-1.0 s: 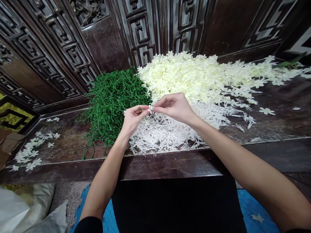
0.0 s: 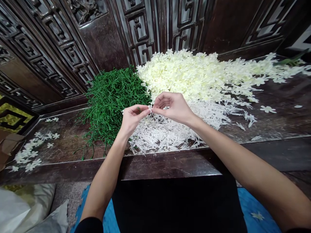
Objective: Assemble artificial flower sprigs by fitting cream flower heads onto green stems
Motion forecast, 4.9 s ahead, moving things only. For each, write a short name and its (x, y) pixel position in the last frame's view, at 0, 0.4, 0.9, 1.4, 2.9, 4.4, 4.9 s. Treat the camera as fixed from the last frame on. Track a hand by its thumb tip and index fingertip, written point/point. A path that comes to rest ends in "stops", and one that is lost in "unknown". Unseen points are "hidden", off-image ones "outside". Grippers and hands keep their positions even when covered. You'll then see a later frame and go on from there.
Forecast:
green stem sprig with cream flower: (127, 113) (128, 113) (128, 112) (128, 112) (145, 110) (150, 111) (149, 111)
right hand: (150, 112)/(154, 107) (150, 111)/(155, 109) (150, 126)/(145, 102) (150, 115)/(149, 113) (153, 111)/(150, 110) (151, 112)/(152, 109) (153, 109)/(150, 110)

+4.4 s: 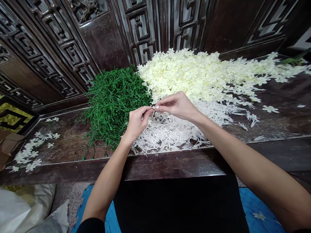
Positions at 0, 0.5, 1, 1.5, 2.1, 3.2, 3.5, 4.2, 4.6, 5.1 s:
green stem sprig with cream flower: (151, 111) (151, 110) (151, 111) (149, 109) (150, 109) (150, 109) (151, 108) (145, 110) (152, 108) (106, 124)
cream flower head: (155, 107) (156, 106) (156, 107) (155, 108) (154, 106) (153, 107) (155, 106) (157, 114) (155, 104) (115, 129)
left hand: (152, 110)/(155, 111) (151, 108)/(154, 110) (151, 110)/(154, 111) (150, 111)/(154, 112) (150, 110)/(152, 109) (151, 110)/(154, 113) (151, 109)/(154, 109) (140, 100)/(142, 103) (159, 114)/(155, 108) (111, 135)/(104, 122)
right hand: (153, 111)/(153, 109) (155, 109)/(152, 109) (155, 109)/(153, 112) (153, 112)/(154, 115) (153, 112)/(151, 108) (156, 110)/(155, 118) (153, 107)/(152, 107) (155, 127)/(147, 112) (153, 111)/(152, 105) (160, 94)/(159, 99)

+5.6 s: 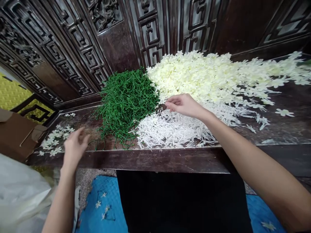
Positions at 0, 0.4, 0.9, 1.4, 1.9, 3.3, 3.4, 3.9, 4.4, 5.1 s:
green plastic stem: hidden (99, 134) (106, 124) (156, 105) (148, 111) (154, 117) stops
left hand: (91, 134)/(87, 127) (101, 137)/(100, 129) (107, 124)/(104, 120) (157, 101)/(153, 105) (146, 109)/(144, 115) (162, 109)/(160, 106) (161, 108)/(159, 107) (164, 112)/(163, 107) (158, 106)/(163, 106) (164, 108)/(163, 108)
right hand: (164, 105)/(163, 106) (164, 107)/(163, 108) (177, 100)/(174, 102) (179, 103)/(175, 104) (171, 110)/(169, 113) (168, 112)/(165, 112) (168, 111)/(166, 110) (162, 111)/(166, 107) (160, 108)/(166, 106) (160, 109)/(165, 106)

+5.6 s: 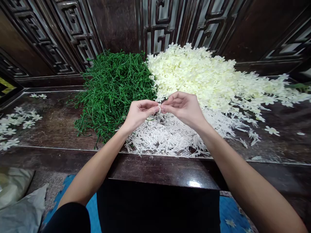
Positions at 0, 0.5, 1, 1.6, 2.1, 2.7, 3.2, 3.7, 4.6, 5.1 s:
green plastic stem: (150, 118) (150, 118) (150, 118) (150, 118) (148, 110) (146, 101) (154, 106) (156, 108) stops
cream flower head: (159, 107) (159, 106) (159, 107) (162, 107) (166, 102) (168, 101) (165, 103) (164, 105) (162, 107) (160, 108)
left hand: (162, 109)/(160, 106) (163, 110)/(157, 106) (161, 109)/(156, 105) (149, 104)/(154, 101) unknown
right hand: (158, 109)/(166, 105) (155, 114)/(154, 107) (156, 112)/(154, 107) (157, 110)/(158, 112) (162, 105)/(164, 108) (164, 102)/(167, 104) (161, 105)/(164, 106) (159, 108)/(162, 109) (162, 106)/(159, 110) (163, 107)/(160, 116)

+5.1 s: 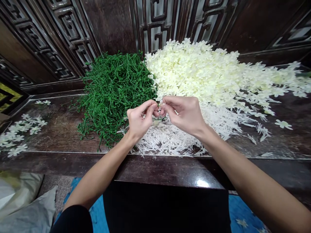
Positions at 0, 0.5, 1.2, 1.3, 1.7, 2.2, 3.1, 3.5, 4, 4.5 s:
green plastic stem: (157, 109) (157, 110) (149, 99) (149, 98) (153, 102) (157, 110) (152, 108) (151, 108) (152, 106) (149, 105)
cream flower head: (160, 107) (159, 110) (146, 90) (145, 90) (148, 91) (149, 113) hidden hidden hidden hidden
cream flower head: hidden hidden hidden hidden hidden (166, 107) (158, 108) (159, 107) (162, 105) (157, 102)
left hand: (157, 105)/(160, 109) (156, 105)/(160, 112) (147, 102)/(151, 96) (151, 103)/(154, 100) (153, 106)/(157, 102) (153, 114)/(158, 111) (159, 109)/(159, 104) (160, 110)/(159, 103) (159, 106)/(158, 102) (158, 103)/(156, 102)
right hand: (162, 107)/(160, 116) (163, 108)/(160, 117) (172, 102)/(173, 107) (171, 103)/(174, 112) (161, 119)/(155, 117) (170, 110)/(161, 106) (162, 128)/(160, 125) (163, 121)/(161, 121) (163, 107)/(166, 103) (158, 106)/(162, 104)

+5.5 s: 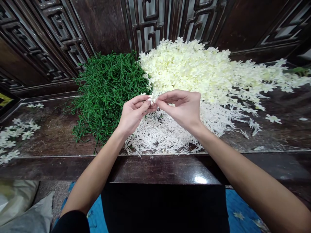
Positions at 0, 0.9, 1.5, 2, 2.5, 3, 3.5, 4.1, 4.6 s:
green plastic stem: (144, 104) (140, 103) (145, 107) (136, 103) stops
cream flower head: hidden (133, 98) (131, 96) (129, 95) (129, 95) (127, 94) (126, 94) (131, 95) (131, 95)
cream flower head: (153, 99) (153, 98) (152, 99) (153, 102) (157, 104) (156, 104) (153, 103) (155, 106) (157, 107)
left hand: (150, 102)/(152, 99) (152, 101)/(153, 101) (150, 99)/(153, 101) (157, 105)/(153, 104) (159, 108)/(155, 108) (154, 106)/(153, 108) (154, 104)/(151, 106) (157, 110)/(155, 111) (157, 109)/(155, 111)
right hand: (156, 101)/(155, 101) (157, 102)/(155, 102) (158, 100)/(157, 99) (155, 104)/(156, 99) (153, 113)/(153, 106) (152, 114)/(157, 102) (152, 112)/(154, 106) (151, 117)/(149, 104) (153, 115)/(157, 111)

